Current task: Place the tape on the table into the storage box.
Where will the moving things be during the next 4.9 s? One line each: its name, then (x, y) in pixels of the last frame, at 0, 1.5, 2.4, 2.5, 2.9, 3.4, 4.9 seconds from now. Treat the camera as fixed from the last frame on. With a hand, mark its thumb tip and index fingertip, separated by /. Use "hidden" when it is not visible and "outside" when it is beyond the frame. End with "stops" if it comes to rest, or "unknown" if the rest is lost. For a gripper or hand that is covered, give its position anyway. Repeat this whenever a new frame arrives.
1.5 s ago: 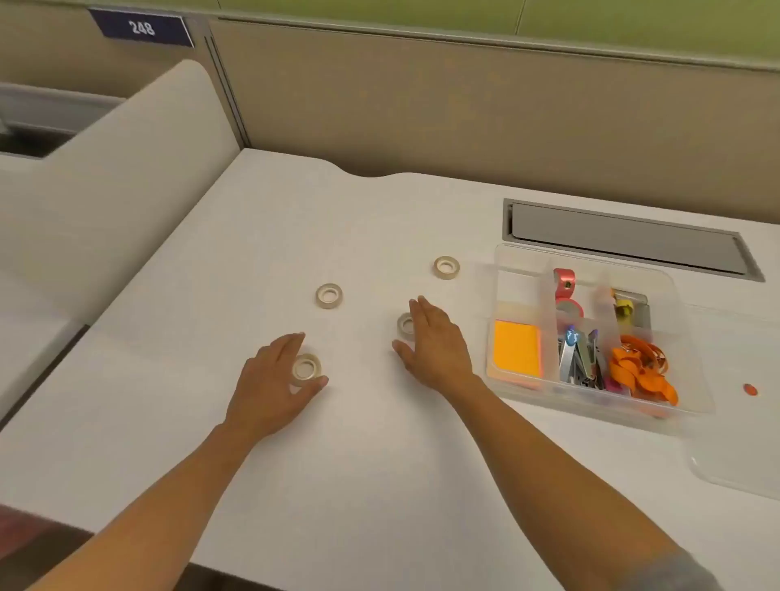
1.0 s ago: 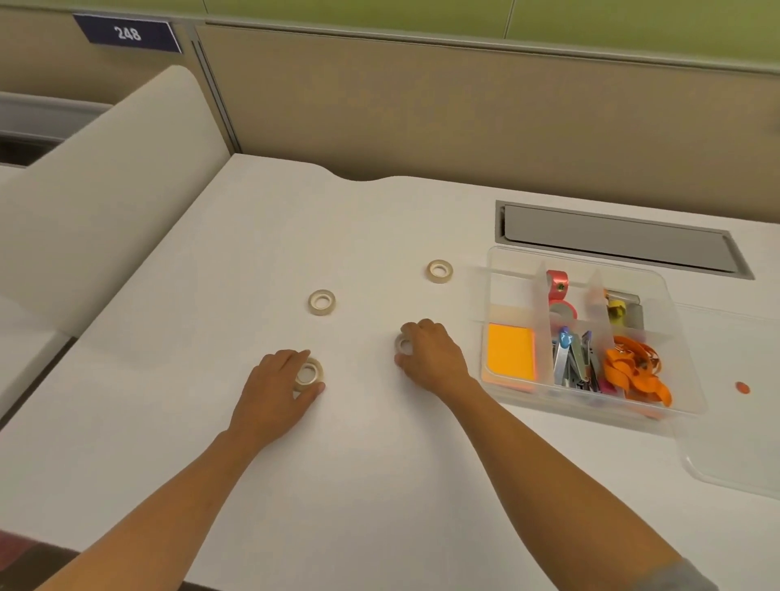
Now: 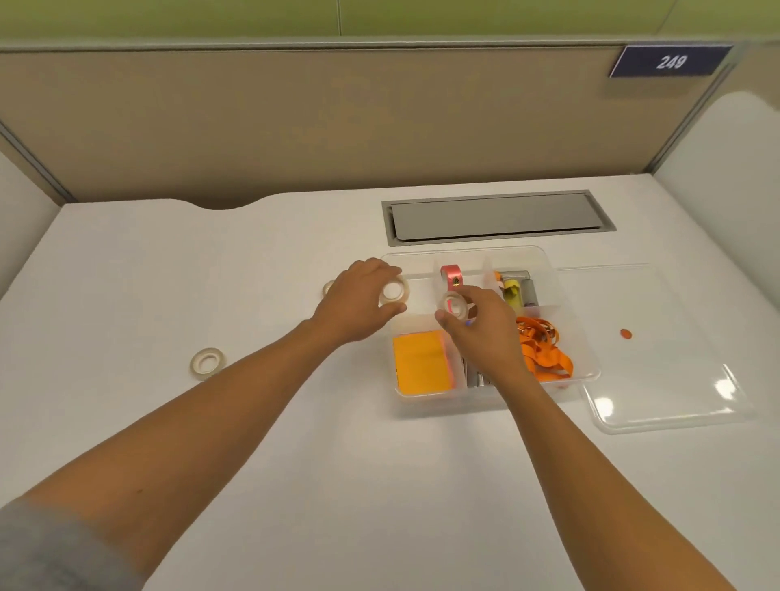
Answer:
small clear tape roll: (456, 305) (410, 302) (410, 305) (410, 307) stops
left hand: (406, 304)/(398, 269) (389, 291)/(378, 278) (391, 293)/(380, 278) (390, 293)/(379, 278) (390, 293)/(379, 278) (390, 293)/(380, 278) (306, 307)/(301, 298)
right hand: (437, 309)/(453, 288) (404, 314)/(413, 296) (415, 314)/(405, 293) (417, 313)/(405, 293) (410, 309)/(403, 289) (414, 306)/(412, 289) (354, 264)/(355, 258)

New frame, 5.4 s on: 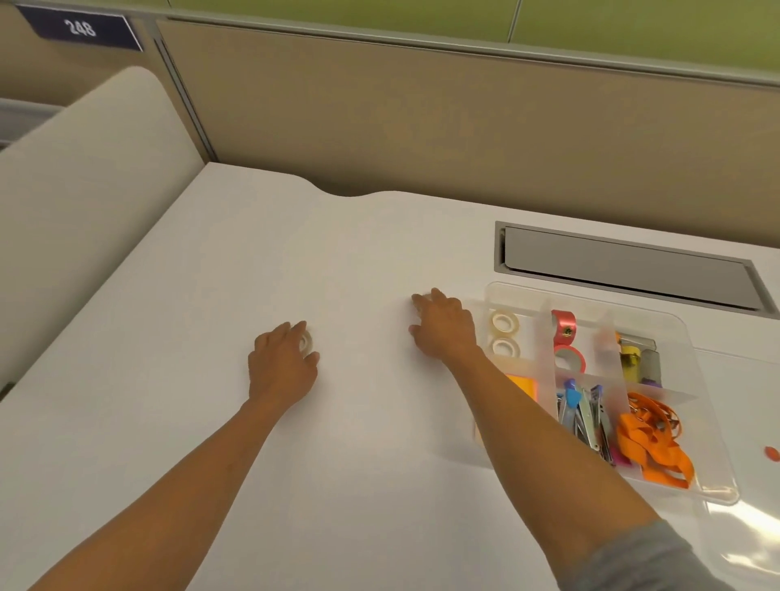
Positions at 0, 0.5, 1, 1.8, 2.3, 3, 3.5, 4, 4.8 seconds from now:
small clear tape roll: (302, 341) (365, 325) (501, 307) (514, 319) (514, 319) (506, 317) stops
small clear tape roll: (425, 302) (455, 304) (555, 328) (554, 332) (549, 331) (507, 338) (503, 340) (505, 347) (505, 347)
left hand: (312, 352)/(298, 323) (375, 334)/(369, 308) (512, 323)/(507, 299) (517, 327)/(505, 318) (512, 307)/(507, 293) (490, 327)/(483, 311) stops
right hand: (417, 325)/(418, 301) (444, 312)/(458, 285) (537, 332)/(561, 309) (537, 338)/(556, 316) (532, 338)/(552, 314) (492, 349)/(515, 327) (494, 350)/(511, 325) (513, 320)/(525, 310) (512, 316)/(519, 316)

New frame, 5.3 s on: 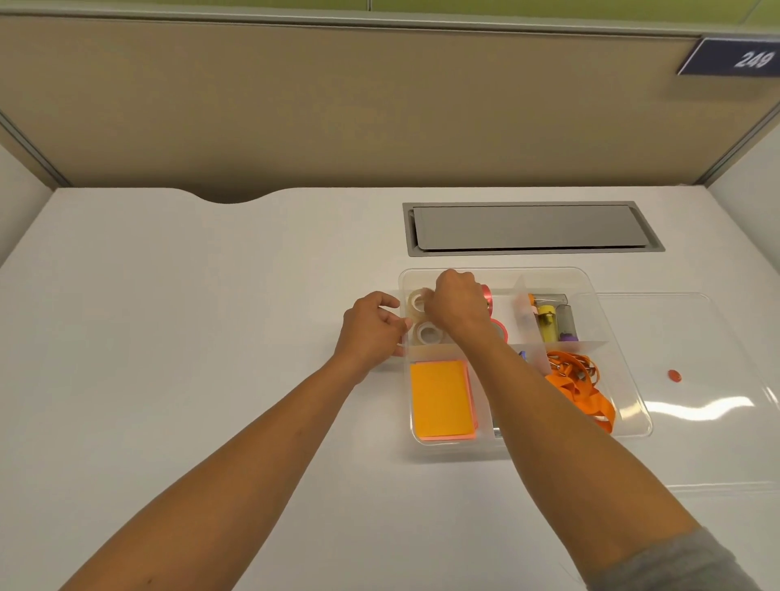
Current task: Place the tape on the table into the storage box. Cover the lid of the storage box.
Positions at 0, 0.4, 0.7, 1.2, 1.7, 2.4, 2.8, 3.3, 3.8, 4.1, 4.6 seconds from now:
clear plastic lid with red dot: (675, 378) (675, 378) (675, 378) (675, 378) (685, 396) (694, 412) (693, 412) (733, 372) (602, 297) (514, 326) (505, 341)
left hand: (409, 320)/(399, 301) (406, 321)/(388, 315) (418, 363)/(392, 341) (417, 394)/(404, 371) (418, 407)/(405, 387) (419, 407)/(408, 390) (418, 407)/(408, 392) (418, 408)/(409, 389) (416, 407)/(407, 387) (376, 349)/(396, 363) (413, 395)/(403, 397)
right hand: (428, 290)/(441, 294) (591, 305)/(592, 302) (705, 437)/(722, 426) (709, 499)/(762, 497) (716, 520)/(758, 528) (656, 517)/(682, 518) (669, 525)/(667, 464) (775, 504)/(769, 458) (705, 446)/(709, 413) (666, 455)/(652, 424) (652, 466)/(621, 445)

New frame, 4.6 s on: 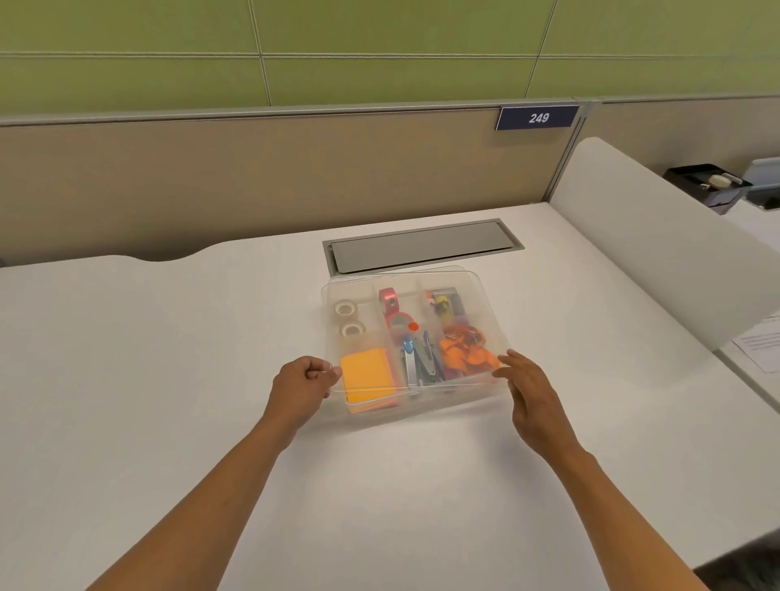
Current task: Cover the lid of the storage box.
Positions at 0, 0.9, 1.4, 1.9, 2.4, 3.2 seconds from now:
left hand: (338, 369)/(332, 374) (342, 379)/(330, 385) (348, 378)/(333, 380) (331, 339)/(332, 341) (330, 340)/(330, 338) (371, 302)/(343, 278)
right hand: (517, 383)/(494, 374) (509, 355)/(507, 342) (510, 352)/(506, 340) (506, 329)/(497, 336) (506, 330)/(495, 333) (437, 287)/(449, 268)

